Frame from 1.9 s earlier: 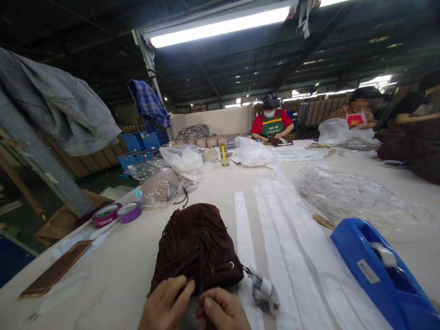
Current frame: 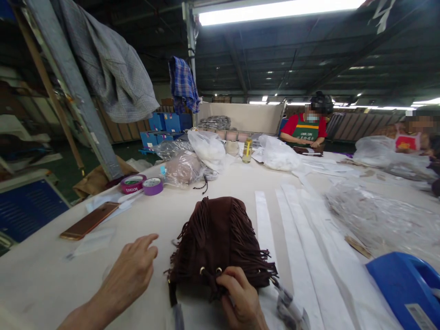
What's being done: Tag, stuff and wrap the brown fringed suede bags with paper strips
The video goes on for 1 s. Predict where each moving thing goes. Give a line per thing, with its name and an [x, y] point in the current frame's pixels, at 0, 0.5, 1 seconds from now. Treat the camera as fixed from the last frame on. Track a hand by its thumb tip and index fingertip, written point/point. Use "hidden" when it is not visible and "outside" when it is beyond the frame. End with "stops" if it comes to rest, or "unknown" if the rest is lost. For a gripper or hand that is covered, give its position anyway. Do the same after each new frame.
left hand: [150, 260]/[160, 259] [220, 277]/[218, 288] [219, 284]/[212, 292]
right hand: [229, 297]/[216, 284] [228, 303]/[214, 288] [228, 283]/[219, 266]

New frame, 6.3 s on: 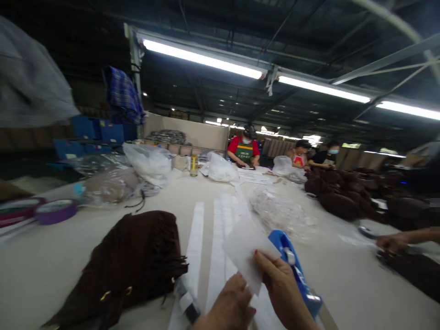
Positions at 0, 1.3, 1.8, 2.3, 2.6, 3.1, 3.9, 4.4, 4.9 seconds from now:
brown fringed suede bag: [131, 261] [131, 256] [136, 258] [136, 256] stops
small white tissue paper sheet: [249, 252] outside [152, 312] outside outside outside [123, 329] stops
left hand: [256, 318]/[258, 289] [126, 298]/[129, 303] [128, 301]/[128, 299] [128, 301]/[131, 301] [127, 303]/[120, 312] [109, 320]/[109, 319] [114, 302]/[108, 287] [117, 311]/[109, 305] [124, 304]/[117, 318]
right hand: [261, 251]/[254, 250] [141, 288]/[145, 287] [162, 305]/[158, 302] outside outside/[134, 326] [133, 315]/[129, 313] [130, 304]/[132, 307] [128, 309]/[130, 308] [132, 307]/[133, 313]

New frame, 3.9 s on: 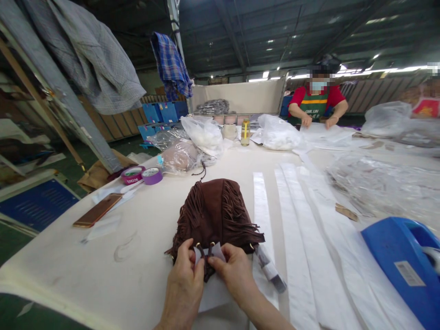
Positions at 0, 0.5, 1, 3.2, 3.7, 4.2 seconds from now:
brown fringed suede bag: [214, 220] [214, 220] [214, 221] [246, 213] [246, 213] [206, 222]
piece of clear tape: hidden hidden hidden hidden outside [234, 268]
left hand: [201, 256]/[193, 241] [204, 263]/[196, 254] [209, 261]/[204, 267] unknown
right hand: [212, 259]/[214, 263] [212, 263]/[213, 262] [214, 262]/[216, 268] outside outside [223, 278]/[228, 288]

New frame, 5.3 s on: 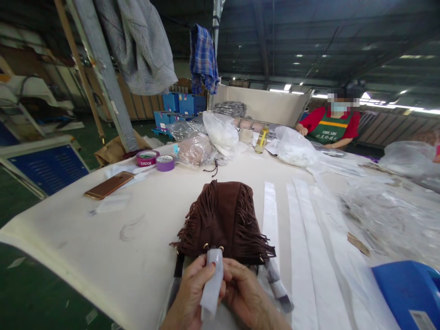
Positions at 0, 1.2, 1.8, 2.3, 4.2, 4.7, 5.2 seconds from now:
brown fringed suede bag: [223, 223] [225, 227] [223, 226] [223, 225] [222, 239] [211, 245] [213, 246]
small white tissue paper sheet: [212, 283] [217, 288] [219, 226] [214, 223] [208, 186] [205, 190] [211, 188]
left hand: [219, 263]/[220, 260] [223, 270]/[221, 269] [208, 258]/[205, 257] unknown
right hand: [221, 266]/[220, 271] [220, 262]/[221, 277] [218, 237]/[222, 238] [227, 224]/[226, 233] [243, 230]/[249, 223] [241, 242]/[243, 231] [239, 247]/[246, 242]

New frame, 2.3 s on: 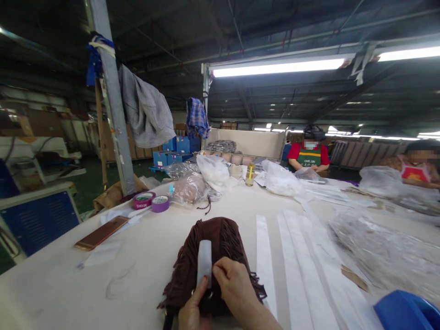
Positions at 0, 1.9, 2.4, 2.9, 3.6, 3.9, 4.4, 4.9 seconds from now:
brown fringed suede bag: [212, 264] [204, 278] [198, 284] [195, 284] [196, 292] [194, 293] [192, 299] [190, 301]
small white tissue paper sheet: [204, 263] [198, 226] [196, 229] [201, 227] [202, 234] [200, 233] [195, 239] [198, 239]
right hand: [217, 263]/[216, 273] [230, 268]/[237, 260] [228, 280]/[230, 269] [226, 286]/[234, 281] [223, 294]/[230, 288] [221, 301]/[229, 296] [217, 302]/[233, 298] outside/[232, 313]

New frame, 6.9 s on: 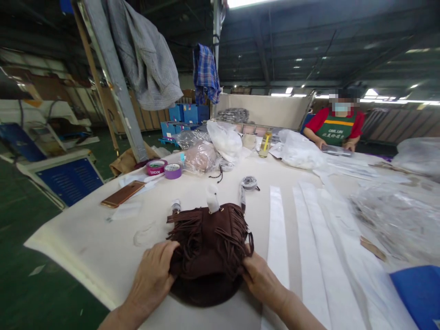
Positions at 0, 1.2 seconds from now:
left hand: [172, 262]/[182, 248] [213, 266]/[222, 253]
right hand: [244, 265]/[229, 261] [246, 272]/[237, 253]

